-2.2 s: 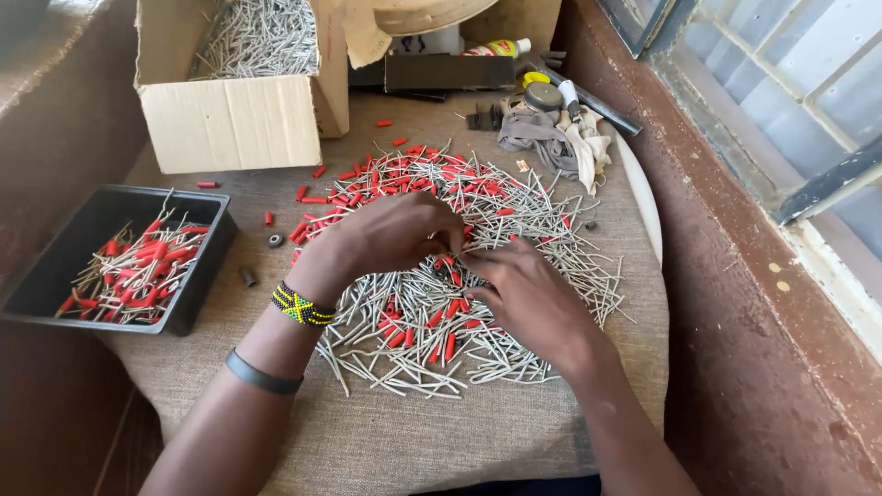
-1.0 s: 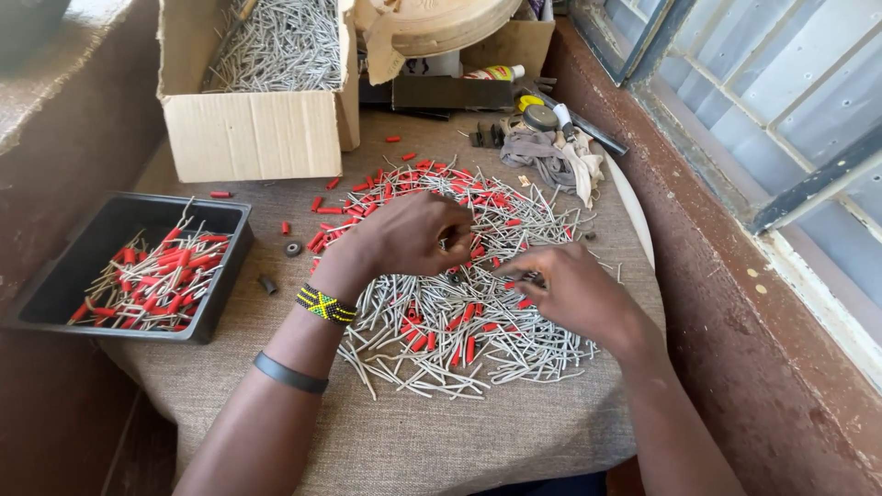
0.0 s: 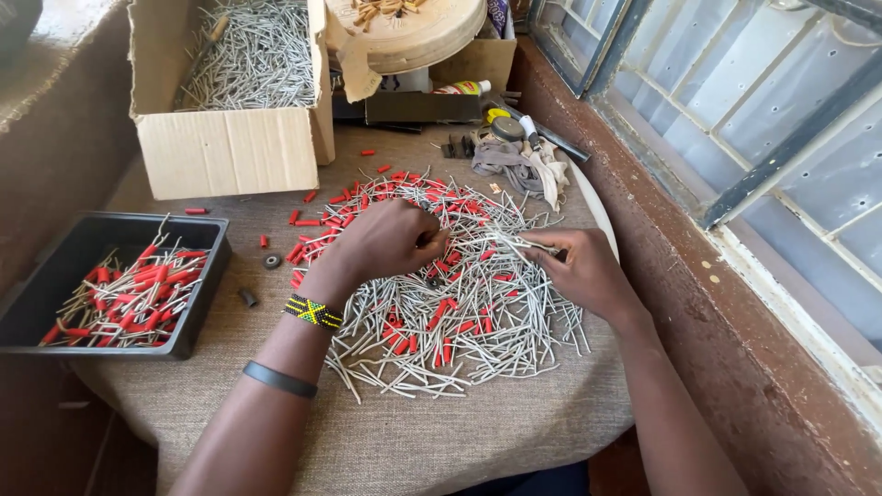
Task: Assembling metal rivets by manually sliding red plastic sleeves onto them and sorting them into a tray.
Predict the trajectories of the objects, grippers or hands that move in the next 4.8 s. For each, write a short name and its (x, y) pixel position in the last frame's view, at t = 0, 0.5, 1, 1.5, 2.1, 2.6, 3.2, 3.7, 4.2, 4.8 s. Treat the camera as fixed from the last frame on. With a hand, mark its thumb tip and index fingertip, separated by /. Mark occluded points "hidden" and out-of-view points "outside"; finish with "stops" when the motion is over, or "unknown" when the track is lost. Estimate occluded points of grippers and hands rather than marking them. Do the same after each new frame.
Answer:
left hand: (442, 245)/(413, 248) (448, 235)/(419, 246) (448, 242)/(419, 251) (446, 234)/(418, 251) (447, 234)/(421, 252) (456, 226)/(441, 239) (464, 221)/(468, 224) (464, 232)/(469, 232) (462, 234)/(466, 234) (465, 228)/(476, 226)
right hand: (524, 255)/(510, 239) (533, 267)/(513, 257) (487, 296)/(481, 281) (503, 271)/(500, 263) (478, 270)/(469, 264) (492, 261)/(482, 257) (502, 253)/(497, 245) (491, 280)/(480, 280) (482, 282)/(478, 279) (505, 253)/(500, 241)

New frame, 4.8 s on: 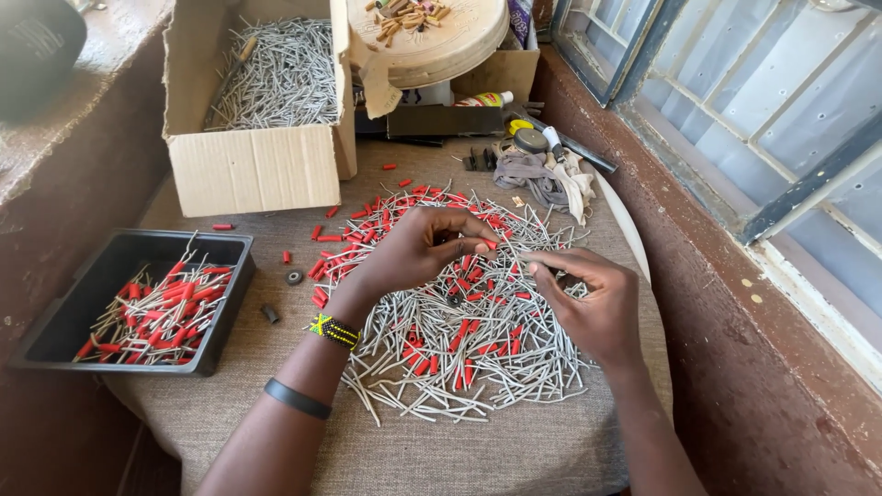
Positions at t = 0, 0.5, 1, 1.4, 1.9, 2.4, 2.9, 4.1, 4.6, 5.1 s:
red plastic sleeve: (491, 245) (505, 260) (513, 267) (526, 276) (524, 268) (524, 267) (522, 269) (563, 252) (533, 253) (149, 295)
thin grey metal rivet: (521, 258) (521, 264) (526, 270) (530, 270) (536, 270) (534, 271) (532, 275) hidden (546, 255) hidden
left hand: (489, 246)/(501, 243) (504, 262)/(514, 258) (509, 276)/(513, 267) (520, 280)/(528, 271) (523, 274)/(527, 265) (516, 275)/(532, 261) (522, 277)/(535, 265) (547, 265)/(536, 253) (533, 254)/(523, 252) (162, 307)/(149, 296)
right hand: (531, 271)/(526, 259) (526, 272)/(532, 259) (530, 279)/(529, 266) (535, 286)/(540, 246) (542, 276)/(535, 261) (543, 279)/(538, 267) (532, 281)/(535, 270) (565, 264)/(571, 259) (548, 268)/(545, 253) (503, 313)/(493, 296)

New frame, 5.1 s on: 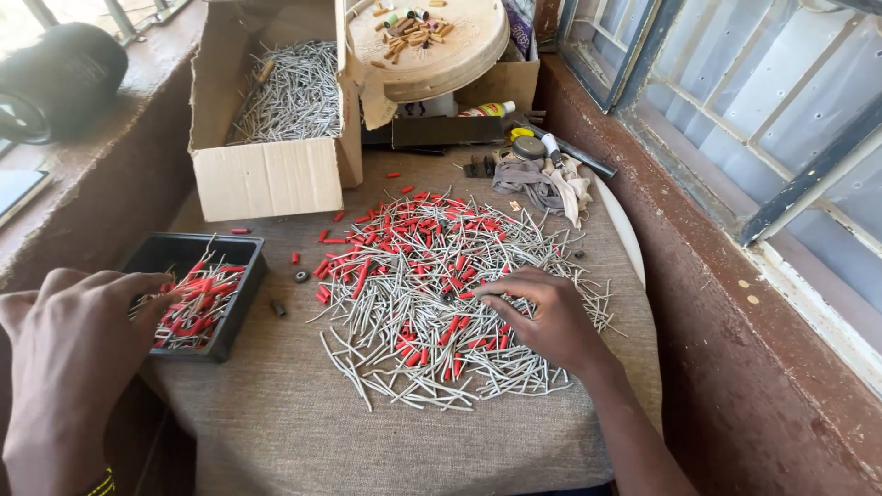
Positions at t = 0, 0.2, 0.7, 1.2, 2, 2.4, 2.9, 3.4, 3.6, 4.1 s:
left hand: (177, 299)/(167, 290) (262, 277)/(262, 264) (388, 235)/(414, 236) (378, 251)/(386, 243) (402, 255)/(406, 255) (415, 246)/(413, 244) (425, 257)/(420, 258) (436, 296)/(443, 284) (447, 304)/(450, 297) (458, 306)/(459, 298)
right hand: (484, 307)/(475, 291) (447, 325)/(433, 307) (448, 317)/(440, 303) (472, 259)/(474, 255) (458, 278)/(446, 271) (444, 310)/(427, 301) (431, 312)/(427, 301) (477, 255)/(471, 236) (469, 256)/(461, 229) (497, 229)/(486, 224)

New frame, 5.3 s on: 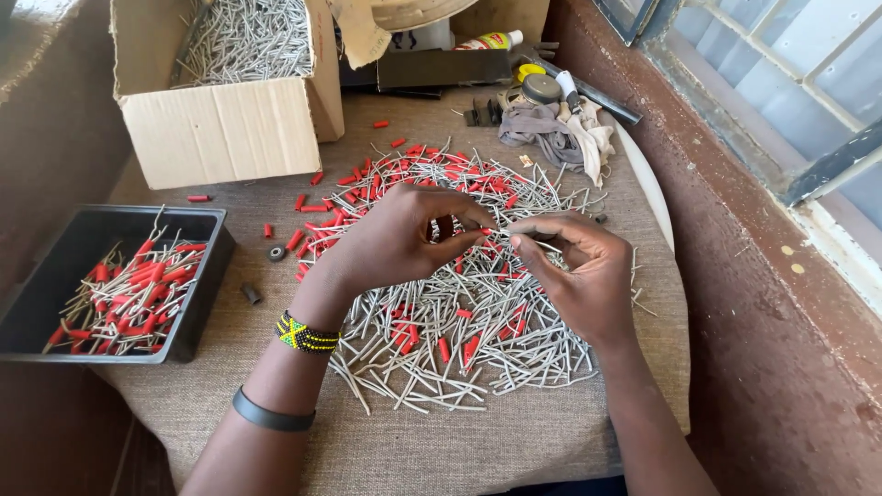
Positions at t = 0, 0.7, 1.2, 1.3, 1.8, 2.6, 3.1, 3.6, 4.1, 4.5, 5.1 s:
red plastic sleeve: (487, 231) (498, 233) (509, 237) (510, 234) (510, 217) (517, 225) (509, 205) (502, 211) (510, 231) (487, 206) (489, 209)
thin grey metal rivet: (503, 233) (510, 235) (518, 238) (520, 236) (520, 222) (530, 225) (530, 213) (523, 221) (496, 223) (472, 201) (474, 203)
left hand: (488, 236)/(498, 230) (497, 238)/(501, 225) (505, 231)/(514, 230) (502, 226)/(513, 227) (502, 219)/(511, 216) (514, 215)/(528, 214) (513, 213)/(516, 191) (508, 219)/(514, 206) (517, 237)/(527, 223) (494, 218)/(501, 202) (496, 216)/(498, 203)
right hand: (514, 240)/(513, 229) (521, 241)/(524, 230) (522, 238)/(519, 227) (525, 241)/(523, 222) (537, 232)/(527, 214) (539, 235)/(533, 225) (538, 229)/(522, 230) (543, 238)/(529, 239) (529, 241)/(515, 268) (530, 245)/(515, 248) (568, 216)/(558, 207)

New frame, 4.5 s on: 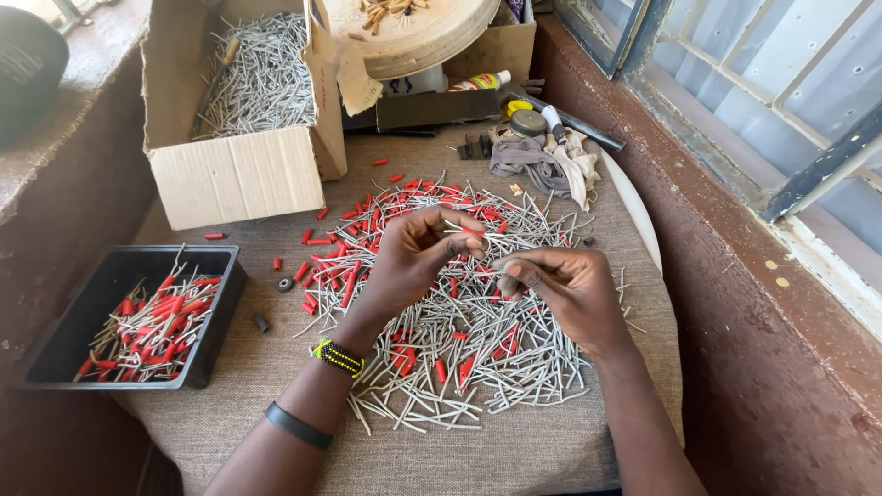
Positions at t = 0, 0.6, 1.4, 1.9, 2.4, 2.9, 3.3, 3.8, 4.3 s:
thin grey metal rivet: (459, 227) (461, 229) (470, 236) (475, 237) (472, 237) (473, 237) (465, 232) (462, 237) hidden
left hand: (479, 242)/(486, 227) (481, 240)/(483, 228) (479, 238)/(485, 239) (479, 237)/(485, 238) (477, 238)/(483, 238) (485, 242)/(487, 238) (484, 243)/(484, 233) (495, 258)/(493, 235) (494, 266)/(473, 254)
right hand: (514, 266)/(500, 268) (545, 237)/(534, 229) (536, 244)/(516, 244) (537, 246)/(522, 244) (537, 251)/(523, 249) (532, 253)/(517, 245) (531, 254)/(528, 234) (528, 255)/(527, 236) (553, 232)/(556, 217)

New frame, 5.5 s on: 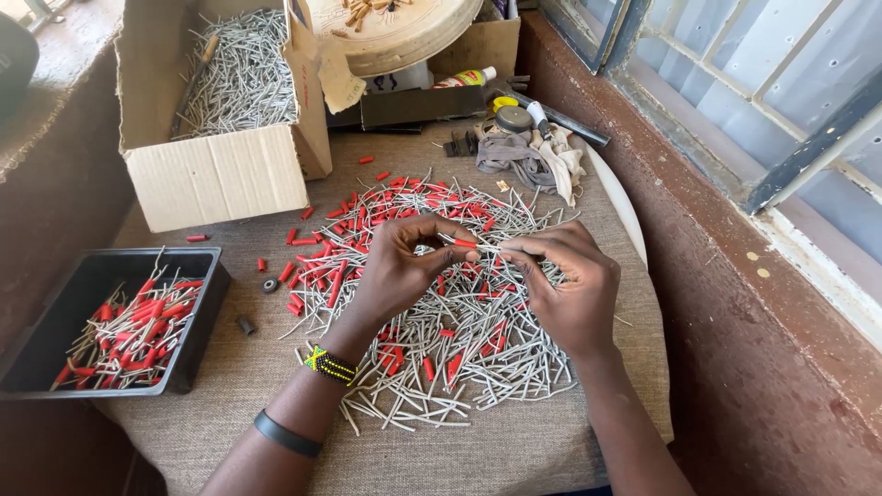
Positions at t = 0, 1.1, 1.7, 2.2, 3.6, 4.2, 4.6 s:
left hand: (480, 253)/(479, 240) (489, 252)/(486, 239) (486, 248)/(483, 234) (486, 254)/(481, 238) (293, 243)/(302, 234) (394, 218)/(396, 210) (382, 196)/(390, 185)
right hand: (513, 248)/(504, 244) (507, 253)/(515, 237) (505, 252)/(513, 235) (501, 252)/(510, 236) (494, 261)/(488, 254) (519, 244)/(505, 235) (437, 327)/(424, 318)

